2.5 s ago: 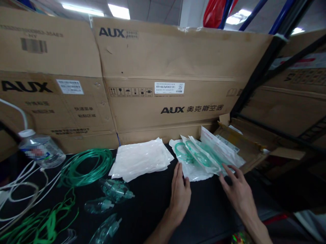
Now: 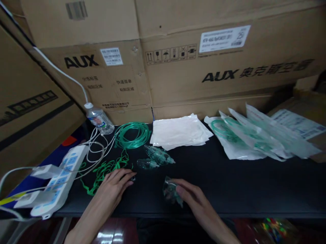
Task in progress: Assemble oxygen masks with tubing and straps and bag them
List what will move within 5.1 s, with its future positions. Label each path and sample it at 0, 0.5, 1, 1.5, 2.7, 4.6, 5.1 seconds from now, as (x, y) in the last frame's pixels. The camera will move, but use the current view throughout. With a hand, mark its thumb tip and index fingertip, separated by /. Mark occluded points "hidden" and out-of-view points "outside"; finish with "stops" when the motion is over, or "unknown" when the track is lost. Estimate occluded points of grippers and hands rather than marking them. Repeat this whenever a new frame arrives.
clear green oxygen mask: (172, 191) (186, 187) (187, 193) (191, 191) (190, 194) (193, 196) (195, 195)
metal nose clip: (132, 179) (146, 178) (162, 176) (178, 188) (179, 194) (182, 191) (182, 196)
left hand: (131, 181)/(136, 175) (136, 179)/(139, 172) (164, 179)/(160, 174) (181, 189)/(177, 185) (178, 186)/(173, 185) (182, 193)/(181, 190) (183, 198)/(186, 192)
right hand: (176, 188)/(168, 183) (191, 176)/(180, 185) (185, 195)/(182, 189) (187, 196)/(185, 189) (187, 195)/(186, 192) (188, 198)/(187, 194) (189, 198)/(185, 197)

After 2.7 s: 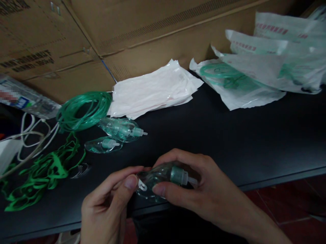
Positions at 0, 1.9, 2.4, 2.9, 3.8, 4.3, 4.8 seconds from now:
clear green oxygen mask: (162, 180) (166, 185) (171, 181) (168, 178) (156, 178) (151, 173) (155, 162)
metal nose clip: (142, 185) (146, 180) (146, 190) (144, 188) (140, 188) (138, 179) (144, 160)
left hand: (138, 174)/(136, 171) (145, 184)/(146, 177) (149, 190)/(150, 181) (147, 188)/(144, 174) (141, 192)/(143, 194) (136, 178)/(130, 160) (135, 160)/(137, 146)
right hand: (150, 190)/(152, 181) (154, 192)/(146, 189) (159, 190)/(147, 192) (159, 185)/(149, 188) (160, 182)/(150, 161) (151, 186)/(151, 163) (152, 175)/(154, 153)

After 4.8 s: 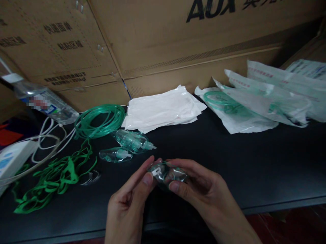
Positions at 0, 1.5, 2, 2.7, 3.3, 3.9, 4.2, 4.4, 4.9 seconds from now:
clear green oxygen mask: (167, 175) (173, 169) (176, 170) (177, 171) (178, 174) (181, 190) (186, 204) (198, 202) (191, 173)
metal nose clip: (157, 172) (170, 172) (174, 173) (176, 175) (176, 179) (170, 198) (174, 209) (181, 212) hidden
left hand: (150, 171)/(149, 158) (166, 174)/(164, 168) (169, 170)/(169, 166) (170, 175)/(172, 182) (166, 177)/(169, 170) (161, 198)/(166, 191) (171, 212)/(168, 213) (183, 212)/(171, 216) (194, 201)/(190, 193)
right hand: (166, 186)/(166, 167) (175, 176)/(175, 169) (178, 173)/(177, 160) (178, 176)/(176, 170) (182, 175)/(177, 181) (175, 198)/(173, 190) (175, 205)/(173, 198) (186, 216)/(182, 196) (190, 182)/(176, 166)

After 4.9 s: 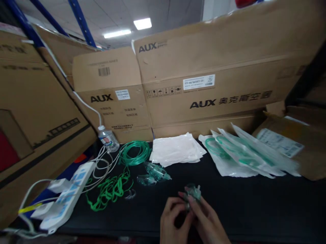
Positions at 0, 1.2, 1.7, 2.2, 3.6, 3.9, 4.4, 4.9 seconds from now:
clear green oxygen mask: (192, 197) (190, 188) (208, 197) (227, 208) (220, 196) (219, 195) (219, 196) (217, 198)
green elastic strap: hidden hidden hidden hidden (195, 183) (195, 182) (193, 187) (191, 190)
left hand: (192, 211)/(192, 210) (101, 158)/(98, 159) unknown
right hand: (191, 199)/(184, 192) (194, 184)/(186, 186) (215, 190)/(200, 189) (234, 203)/(220, 197) (219, 206)/(217, 192) (220, 206)/(219, 192) (219, 209)/(215, 197) (216, 205)/(213, 200)

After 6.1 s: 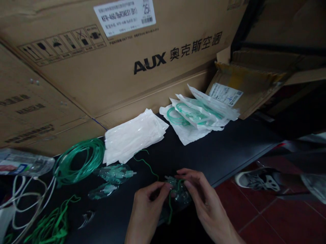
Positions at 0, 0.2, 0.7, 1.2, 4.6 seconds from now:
clear green oxygen mask: (178, 190) (178, 186) (178, 183) (175, 182) (179, 219)
green elastic strap: (166, 193) (167, 192) (167, 188) (167, 183) (169, 215)
left hand: (170, 184)/(174, 192) (171, 179)/(175, 188) (171, 186)/(173, 195) (167, 188)/(170, 198) unknown
right hand: (187, 183)/(182, 177) (181, 193)/(183, 171) (181, 189)/(180, 179) (179, 187)/(177, 184) (176, 210)/(175, 216)

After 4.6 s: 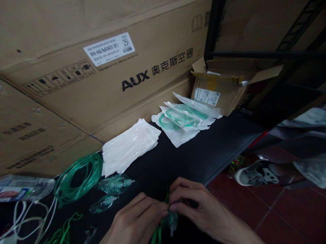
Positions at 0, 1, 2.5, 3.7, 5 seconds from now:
clear green oxygen mask: (172, 216) (167, 197) (167, 200) (171, 163) (171, 163)
green elastic strap: (163, 213) (159, 195) (162, 195) (163, 162) (162, 163)
green oxygen tubing: (79, 178) (79, 178) (79, 178) (80, 178) (35, 170)
right hand: (169, 207)/(169, 213) (175, 201)/(166, 202) (168, 208)/(164, 200) (170, 165)/(164, 164) (171, 162)/(167, 164)

